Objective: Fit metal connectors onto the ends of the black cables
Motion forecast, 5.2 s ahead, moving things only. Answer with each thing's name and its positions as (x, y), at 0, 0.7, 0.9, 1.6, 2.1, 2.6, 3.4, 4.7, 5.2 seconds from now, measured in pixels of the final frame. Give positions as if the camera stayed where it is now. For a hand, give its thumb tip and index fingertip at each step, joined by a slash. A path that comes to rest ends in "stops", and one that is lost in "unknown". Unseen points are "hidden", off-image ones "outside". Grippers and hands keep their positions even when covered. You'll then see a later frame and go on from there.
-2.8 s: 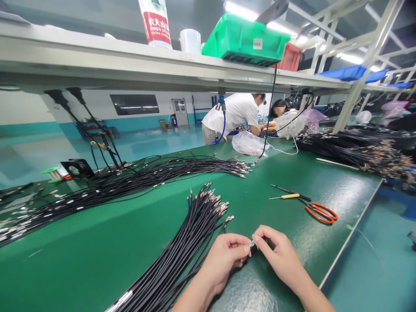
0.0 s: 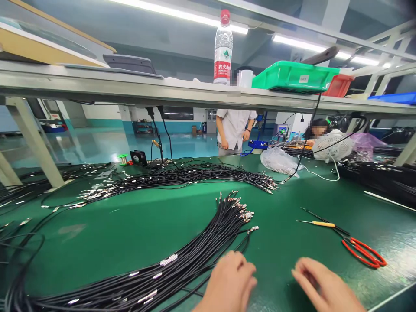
black cable with metal connector: (250, 230) (252, 225) (256, 225) (262, 227) (263, 226) (264, 225) (268, 219) (284, 230) (284, 230)
left hand: (250, 281)/(255, 278) (255, 225)/(258, 232) (263, 229)/(263, 229) (266, 228)/(267, 226) (269, 229)/(270, 229) (267, 229)/(265, 228) (263, 225)/(269, 225) (260, 241)/(262, 249) (272, 238)/(268, 241)

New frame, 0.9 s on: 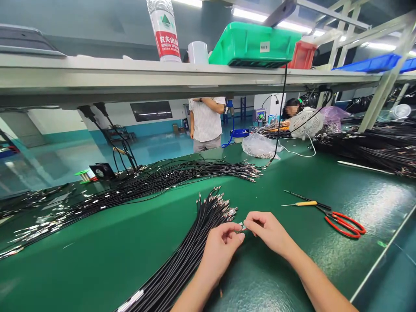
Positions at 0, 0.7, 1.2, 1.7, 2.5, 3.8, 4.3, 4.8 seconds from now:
black cable with metal connector: (240, 227) (244, 230) (244, 231) (244, 231) (244, 228) (255, 256) stops
left hand: (244, 235)/(245, 234) (247, 234)/(248, 230) (249, 235)/(252, 233) (247, 235)/(247, 232) (243, 231)/(250, 229) (243, 248)/(247, 256) (254, 245)/(251, 247) (252, 242)/(254, 251)
right hand: (244, 221)/(252, 233) (247, 223)/(256, 236) (247, 225)/(254, 237) (248, 227)/(255, 237) (247, 223)/(252, 234) (253, 244)/(249, 246) (252, 239)/(254, 244) (251, 236)/(254, 242)

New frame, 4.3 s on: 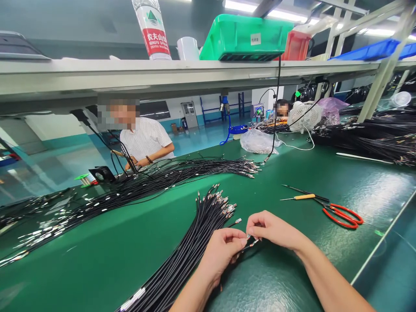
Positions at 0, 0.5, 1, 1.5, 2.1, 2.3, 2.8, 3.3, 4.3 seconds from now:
black cable with metal connector: (249, 246) (249, 246) (249, 246) (249, 246) (249, 246) (249, 246) (249, 246) (249, 246) (262, 288)
black cable with metal connector: (246, 238) (246, 238) (246, 234) (244, 235) (244, 235) (242, 234) (243, 234) (244, 234) (266, 260)
left hand: (251, 240)/(249, 242) (249, 237)/(252, 246) (249, 238)/(249, 242) (250, 242)/(247, 240) (251, 242)/(248, 239) (248, 241)/(244, 235) (246, 237)/(247, 241) (248, 237)/(248, 239) (267, 267)/(270, 268)
right hand: (250, 234)/(252, 239) (248, 232)/(252, 237) (247, 230)/(250, 235) (249, 232)/(253, 237) (248, 231)/(253, 236) (246, 229)/(249, 232) (245, 227)/(251, 235) (247, 229)/(254, 236) (248, 221)/(248, 226)

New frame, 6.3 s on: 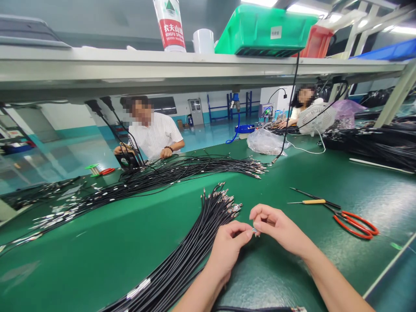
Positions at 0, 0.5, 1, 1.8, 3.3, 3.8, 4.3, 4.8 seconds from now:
black cable with metal connector: hidden hidden hidden hidden (237, 224) (245, 223) stops
left hand: (254, 232)/(257, 234) (255, 233)/(257, 232) (255, 231)/(258, 236) (257, 236)/(259, 236) (267, 280)/(269, 280) (245, 228)/(251, 230) (249, 226)/(254, 228) (250, 228)/(254, 233)
right hand: (254, 224)/(253, 222) (254, 224)/(253, 222) (253, 224)/(253, 223) (254, 224)/(261, 235) (241, 218)/(245, 221) (250, 219)/(257, 225) stops

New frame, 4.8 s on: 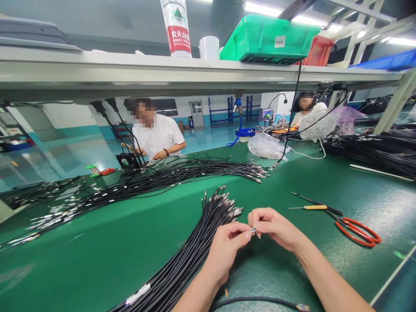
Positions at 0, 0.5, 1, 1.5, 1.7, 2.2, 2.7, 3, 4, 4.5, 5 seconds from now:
black cable with metal connector: (251, 231) (251, 231) (251, 232) (249, 232) (250, 233) (259, 255) (270, 278) (279, 298) stops
black cable with metal connector: hidden hidden hidden hidden hidden hidden (236, 225) (240, 225) (247, 231) stops
left hand: (253, 233)/(257, 238) (254, 235)/(254, 235) (255, 237)/(255, 239) (252, 236)/(253, 238) (254, 236)/(255, 237) (249, 263)/(257, 265) outside/(268, 305) (259, 262)/(262, 266) (250, 235)/(251, 231) (249, 235)/(251, 234) (251, 234)/(253, 236)
right hand: (253, 226)/(259, 232) (253, 227)/(260, 232) (252, 228)/(260, 233) (251, 229)/(259, 234) (253, 229)/(260, 235) (259, 241)/(269, 250) (241, 228)/(239, 226) (245, 221)/(251, 226) (251, 227)/(260, 234) stops

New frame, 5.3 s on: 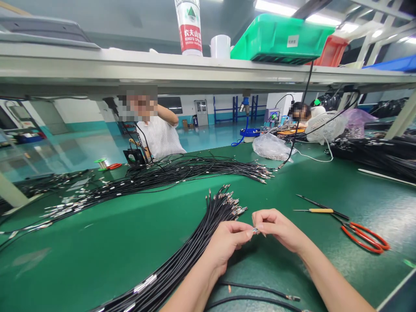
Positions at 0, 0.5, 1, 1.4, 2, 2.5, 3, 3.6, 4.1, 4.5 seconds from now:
black cable with metal connector: (252, 231) (252, 231) (253, 232) (250, 232) (234, 285) (252, 284) (276, 282) stops
black cable with metal connector: hidden hidden hidden hidden hidden (240, 232) (246, 224) (252, 226) stops
left hand: (257, 233)/(256, 235) (256, 234)/(257, 236) (255, 231)/(255, 240) (252, 232)/(251, 242) (275, 294)/(281, 291) (270, 275)/(267, 263) (248, 231)/(250, 230) (252, 227)/(255, 239) (256, 228)/(258, 231) (258, 229)/(258, 236)
right hand: (257, 228)/(266, 234) (256, 228)/(265, 234) (254, 228)/(265, 235) (252, 229)/(260, 238) (248, 228)/(240, 220) (246, 229)/(245, 231) (253, 215)/(253, 221) (253, 216)/(260, 227) (254, 215)/(265, 228) (253, 218)/(264, 231)

